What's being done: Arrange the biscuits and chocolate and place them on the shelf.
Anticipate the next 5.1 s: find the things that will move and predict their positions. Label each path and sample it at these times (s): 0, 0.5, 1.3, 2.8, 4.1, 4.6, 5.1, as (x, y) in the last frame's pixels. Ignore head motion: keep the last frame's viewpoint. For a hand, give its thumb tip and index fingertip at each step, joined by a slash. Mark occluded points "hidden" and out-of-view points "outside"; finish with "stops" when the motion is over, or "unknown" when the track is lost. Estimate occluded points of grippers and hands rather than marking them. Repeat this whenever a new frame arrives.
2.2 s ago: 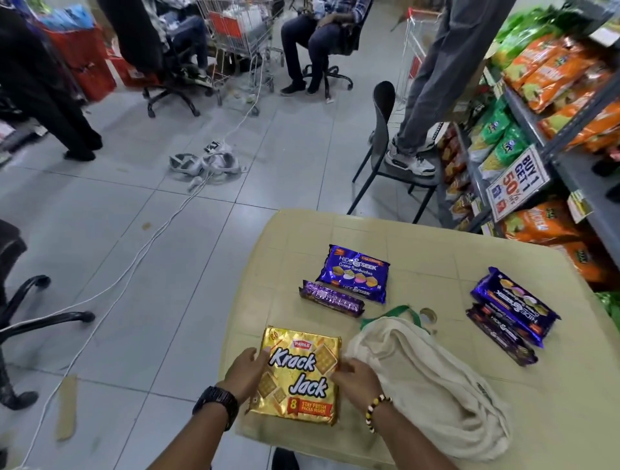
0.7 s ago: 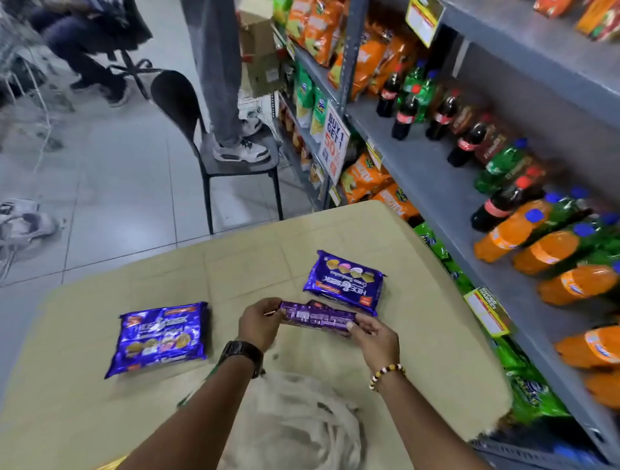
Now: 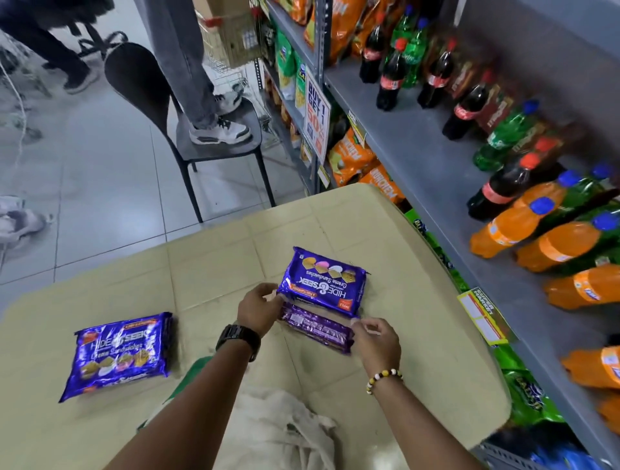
blue Hide & Seek creme sandwich pack: (323, 281) (325, 282) (128, 323) (115, 347) hidden hidden hidden
blue Hide & Seek creme sandwich pack: (118, 355) (118, 355) (118, 355) (117, 380) hidden hidden hidden
left hand: (282, 294)/(279, 288) (302, 275)/(294, 268) (88, 337)/(87, 323) (75, 353)/(85, 351) unknown
right hand: (353, 322)/(358, 325) (343, 289)/(349, 289) (151, 320)/(156, 308) (118, 346)/(139, 338) unknown

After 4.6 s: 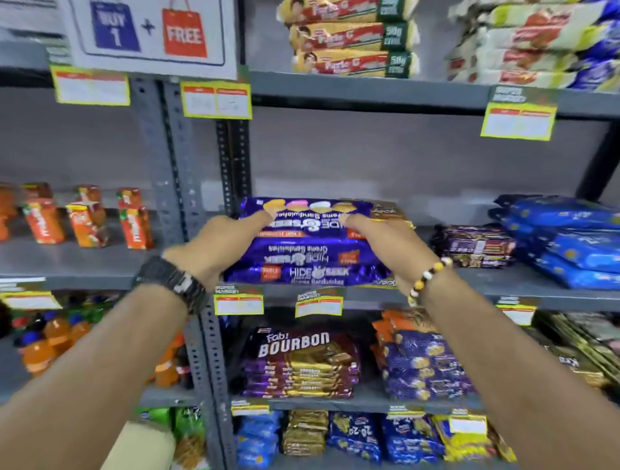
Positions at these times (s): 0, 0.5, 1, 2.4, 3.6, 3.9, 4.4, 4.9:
slim purple biscuit pack: hidden hidden hidden outside (303, 347) (444, 275) (497, 242) (495, 244)
slim dark Hide & Seek packs: hidden hidden hidden outside (305, 377) (445, 302) (497, 262) (496, 265)
blue Hide & Seek creme sandwich pack: (305, 221) (283, 217) (279, 216) hidden (272, 230) stops
blue Hide & Seek creme sandwich pack: (305, 255) (283, 237) (278, 240) hidden (277, 254) stops
left hand: (280, 212)/(265, 238) (264, 204)/(254, 227) (256, 222)/(237, 217) outside (263, 338)/(260, 360) (421, 255)/(400, 280) (484, 228)/(450, 239) (479, 229)/(447, 255)
right hand: (334, 215)/(346, 239) (303, 206)/(313, 223) (292, 218)/(312, 203) outside (336, 330)/(359, 370) (487, 268)/(485, 303) (525, 230)/(532, 249) (522, 235)/(537, 265)

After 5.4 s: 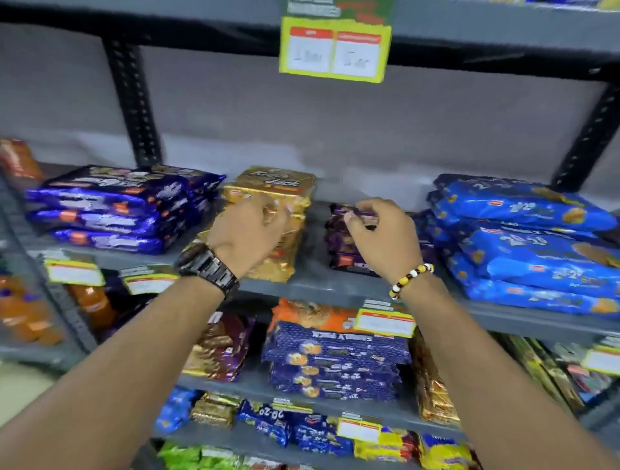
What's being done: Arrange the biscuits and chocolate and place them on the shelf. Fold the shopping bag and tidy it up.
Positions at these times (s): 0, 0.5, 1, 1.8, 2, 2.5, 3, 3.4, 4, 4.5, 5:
gold Krack Jack biscuit packs: hidden hidden hidden hidden hidden hidden outside (194, 213) (240, 213) (237, 217) (216, 230)
left hand: (289, 204)/(275, 207) outside unknown
right hand: (350, 215)/(355, 210) outside outside unknown

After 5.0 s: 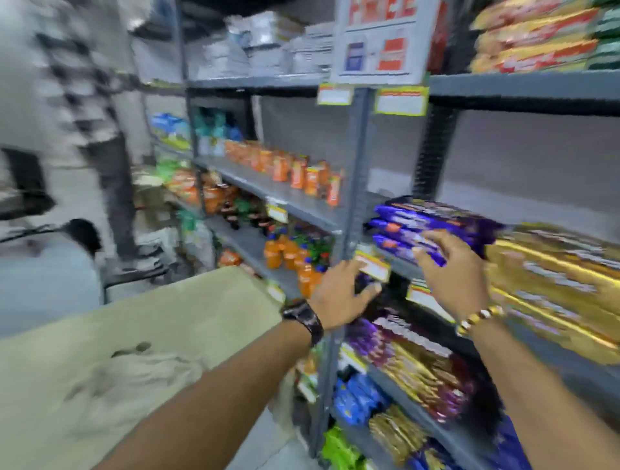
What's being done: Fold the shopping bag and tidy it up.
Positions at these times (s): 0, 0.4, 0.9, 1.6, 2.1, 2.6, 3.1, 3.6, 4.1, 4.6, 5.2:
cream cloth bag with green handles: (131, 388) (131, 388) (131, 388) (122, 385) (121, 382) (124, 354) (112, 307) (88, 257) (91, 278) (108, 349) (116, 353)
left hand: (375, 287)/(363, 268) (172, 361)/(161, 349) (36, 400)/(19, 413) (46, 406)/(52, 407) (65, 407)/(56, 412) (41, 382)/(29, 383) outside outside outside outside (9, 397)/(10, 404)
right hand: (416, 253)/(419, 240) (266, 309)/(269, 297) (192, 362)/(198, 358) (186, 352)/(185, 356) (171, 360)/(176, 353) (177, 308)/(177, 303) (176, 261)/(175, 261) (170, 209)/(163, 213) (181, 244)/(179, 248) (204, 340)/(204, 339) (201, 321)/(201, 322)

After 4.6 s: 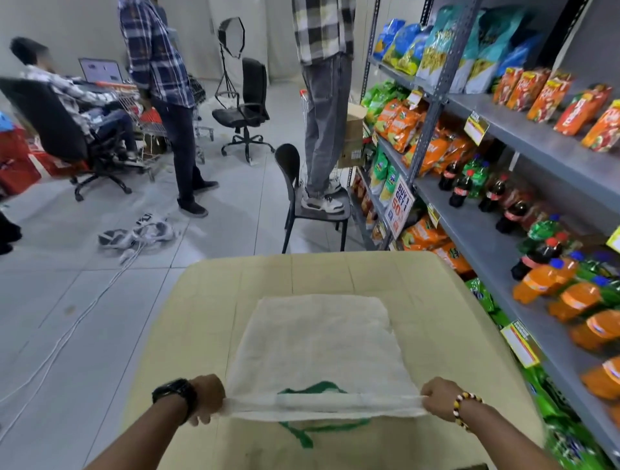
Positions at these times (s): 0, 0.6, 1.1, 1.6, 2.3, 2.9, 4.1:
cream cloth bag with green handles: (322, 359) (325, 359) (326, 342) (323, 344) (349, 329) (372, 336) (318, 283)
left hand: (208, 406)/(210, 414) (235, 363)/(234, 368) (262, 320)/(243, 315) (250, 374)/(235, 376) (336, 342)/(337, 339) (387, 361)/(381, 346) (299, 305)/(298, 284)
right hand: (432, 405)/(438, 412) (422, 360)/(423, 363) (383, 317)/(388, 308) (285, 321)/(274, 305) (335, 296)/(324, 299) (416, 334)/(403, 323) (337, 305)/(328, 290)

